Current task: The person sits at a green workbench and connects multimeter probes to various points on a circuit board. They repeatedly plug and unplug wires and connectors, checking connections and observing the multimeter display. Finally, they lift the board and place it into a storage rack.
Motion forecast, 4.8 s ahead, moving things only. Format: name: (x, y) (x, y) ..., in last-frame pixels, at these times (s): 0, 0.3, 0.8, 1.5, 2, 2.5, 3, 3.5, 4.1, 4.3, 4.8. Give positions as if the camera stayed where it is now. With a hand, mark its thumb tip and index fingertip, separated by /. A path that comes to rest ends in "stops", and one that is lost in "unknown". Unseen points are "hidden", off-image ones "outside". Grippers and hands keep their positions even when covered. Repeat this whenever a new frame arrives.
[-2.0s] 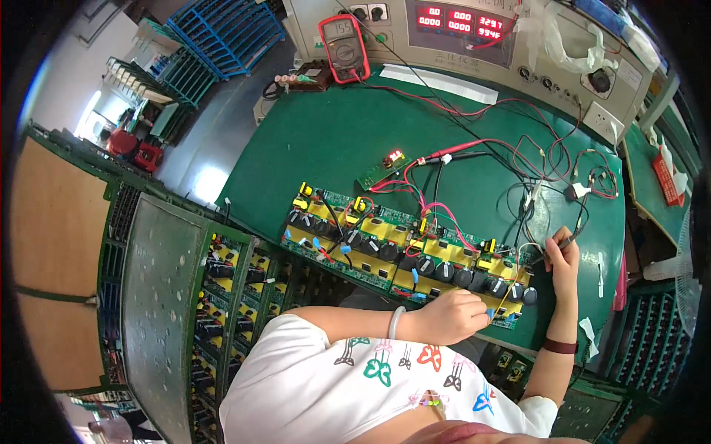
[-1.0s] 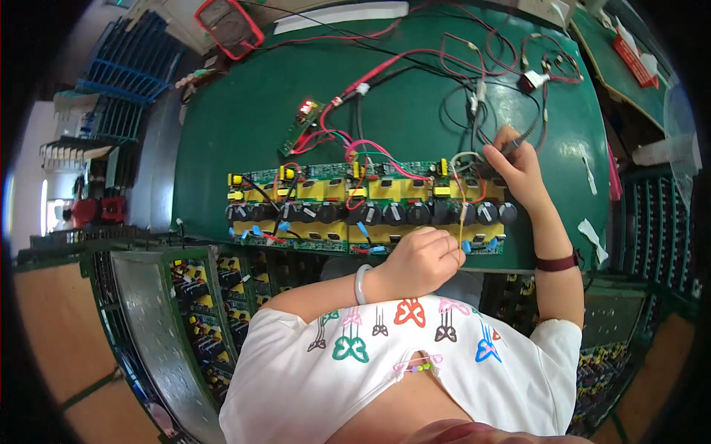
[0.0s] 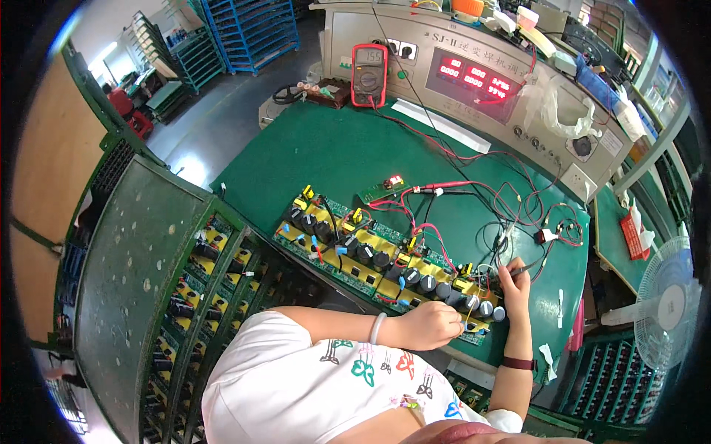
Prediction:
dark gray test probe with yellow wire: (518, 271) (519, 272) (564, 255) (555, 254) (547, 253) stops
small green circuit board with pink wires: (383, 190) (383, 190) (383, 190) (383, 190) (383, 190) (383, 190) (361, 177) (369, 182) stops
white connector on thin red and black lead: (505, 232) (505, 232) (505, 232) (505, 232) (513, 227) (516, 228) (517, 222) (527, 213) (513, 214) (489, 206) (484, 207)
black cable with white plug: (430, 208) (430, 208) (430, 208) (430, 208) (430, 208) (430, 208) (430, 208) (430, 208) (430, 208) (427, 221) (448, 227)
left hand: (456, 334)/(450, 331) (455, 335)/(449, 331) (490, 363)/(505, 356) (439, 278)/(460, 270) (457, 271)/(461, 269) (449, 247)/(454, 244) (387, 230)/(389, 229) (393, 244)/(396, 246) (401, 245)/(397, 239) (434, 216)/(427, 196) (462, 205)/(464, 205)
right hand: (501, 266)/(506, 275) (505, 266)/(509, 274) (555, 249)/(558, 253) (535, 238)/(548, 223) (509, 215)/(520, 219) (522, 207)/(512, 212) (530, 207)/(521, 212) (539, 212)/(530, 206) (527, 210)/(517, 203) (506, 201)/(495, 196) (499, 199)/(487, 196)

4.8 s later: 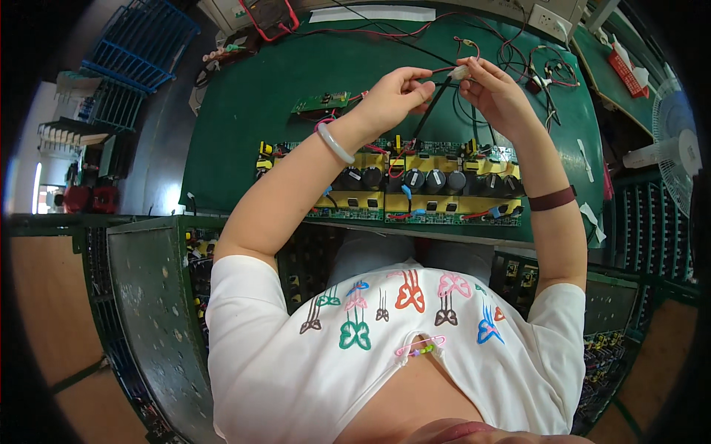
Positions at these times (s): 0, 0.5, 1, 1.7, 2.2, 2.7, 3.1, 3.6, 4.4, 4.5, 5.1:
dark gray test probe with yellow wire: (550, 102) (550, 102) (550, 102) (550, 102) (550, 102) (559, 118) (567, 133) (577, 154) (496, 208) (483, 222) (459, 238)
white connector on thin red and black lead: (460, 72) (465, 70) (465, 71) (456, 78) (422, 56) (389, 69) stops
black cable with white plug: (429, 111) (423, 115) (422, 118) (417, 119) (403, 100) (393, 110) stops
left hand: (433, 81)/(436, 80) (447, 83)/(452, 92) (448, 89)/(454, 96) (448, 89)/(451, 96) (406, 66)/(407, 71) (367, 144)/(370, 117) (381, 183)/(390, 165) (529, 279)/(551, 207) (398, 248)/(402, 242) (400, 243)/(397, 238) (406, 234)/(401, 236)
right hand: (473, 59)/(457, 61) (475, 53)/(465, 60) (473, 52)/(461, 62) (462, 65)/(459, 73) (485, 63)/(481, 66) (526, 80)/(529, 72) (539, 95)/(543, 85) (576, 165)/(581, 169) (475, 219)/(482, 203) (460, 225)/(470, 212) (437, 230)/(452, 224)

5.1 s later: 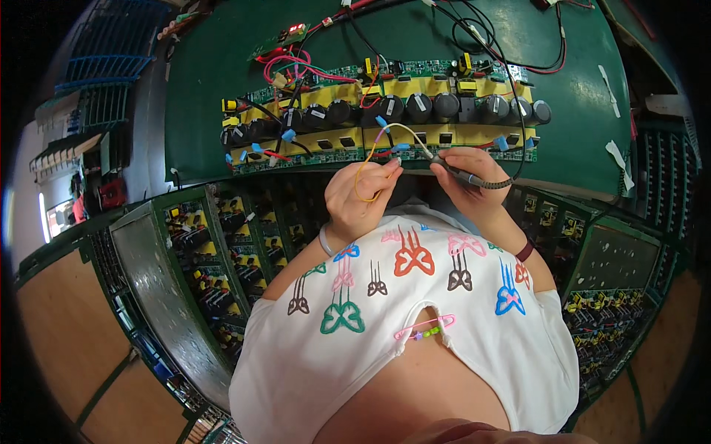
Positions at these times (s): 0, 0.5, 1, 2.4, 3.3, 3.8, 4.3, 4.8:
dark gray test probe with yellow wire: (461, 175) (464, 177) (465, 174) (484, 178) (473, 33) (467, 38) (465, 30) (447, 35)
left hand: (397, 173)/(388, 178) (400, 174)/(394, 178) (403, 168)/(397, 167) (408, 171)/(402, 168) (403, 179)/(396, 178) stops
right hand: (433, 166)/(450, 158) (437, 166)/(453, 158) (439, 161)/(455, 157) (460, 159)/(474, 159) (453, 51)/(464, 43) (457, 53)/(469, 49) (446, 47)/(461, 44) (424, 55)/(442, 51)

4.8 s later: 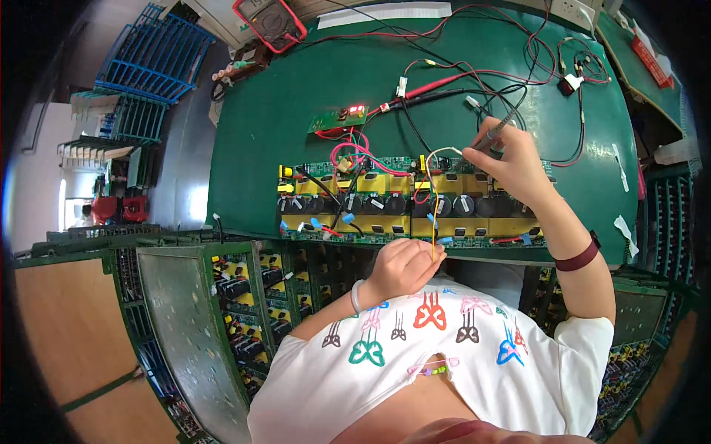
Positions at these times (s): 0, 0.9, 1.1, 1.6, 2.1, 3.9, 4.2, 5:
dark gray test probe with yellow wire: (489, 137) (487, 140) (509, 124) (594, 92) hidden (586, 108) stops
white connector on thin red and black lead: (403, 82) (403, 82) (403, 82) (403, 82) (403, 82) (456, 51) (447, 43) (429, 97)
left hand: (441, 256)/(432, 259) (444, 252)/(439, 251) (447, 255)/(442, 253) (567, 241)/(583, 214) (555, 286)/(571, 276) (333, 129)/(340, 131) (328, 166)/(328, 163) (336, 165)/(337, 160)
right hand: (467, 152)/(482, 147) (469, 153)/(482, 147) (493, 135)/(502, 133) (581, 92)/(584, 82) (564, 87)/(564, 69) (458, 33)/(450, 47) (453, 35)/(443, 38) (465, 76)/(447, 80)

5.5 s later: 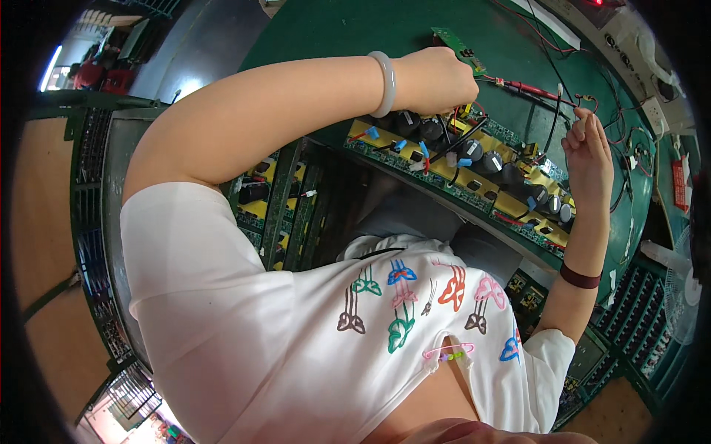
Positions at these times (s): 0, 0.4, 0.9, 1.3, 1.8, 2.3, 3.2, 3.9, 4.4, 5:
white connector on thin red and black lead: (579, 127) (573, 128) (571, 129) (568, 128) (567, 128) (573, 132) (558, 128) (567, 115) (562, 124) (553, 122)
black cable with white plug: (461, 139) (461, 139) (461, 139) (461, 139) (461, 139) (485, 128) (472, 111) (558, 108) (553, 121) (541, 118)
left hand: (447, 101)/(440, 96) (449, 105)/(441, 99) (446, 102)/(440, 97) (446, 104)/(440, 98) (447, 107)/(448, 100) (451, 128)/(440, 121) (463, 105)/(454, 110) (544, 109)/(546, 97) (550, 121)/(557, 108) (546, 125)/(538, 115)
right hand: (592, 118)/(576, 107) (585, 119)/(569, 109) (583, 119)/(565, 110) (580, 117)/(563, 109) (580, 120)/(563, 111) (583, 125)/(563, 117) (572, 127)/(555, 112) (584, 123)/(569, 99) (583, 133)/(567, 112) (571, 130)/(559, 113)

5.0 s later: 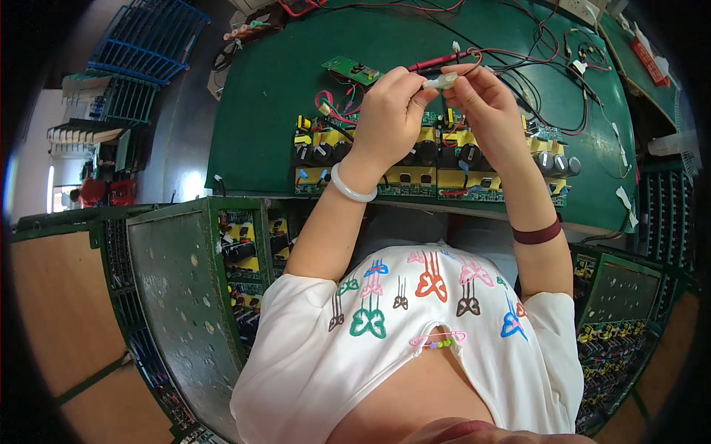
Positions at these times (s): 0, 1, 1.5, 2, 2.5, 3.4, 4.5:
dark gray test probe with yellow wire: (592, 91) hidden hidden (594, 102) (531, 129) (451, 208) (446, 206)
white connector on thin red and black lead: (447, 81) (420, 27) stops
black cable with white plug: (428, 85) (392, 62) stops
left hand: (434, 89)/(426, 84) (425, 93)/(421, 76) (432, 202)/(437, 196) (510, 246)/(529, 183) (410, 259)/(411, 251) (385, 204)/(379, 206) (395, 200)/(390, 195)
right hand: (459, 76)/(444, 69) (570, 68)/(569, 59) (581, 88)/(578, 61) (602, 115)/(607, 128) (529, 107)/(515, 102) (420, 203)/(432, 194) (423, 201)/(432, 195)

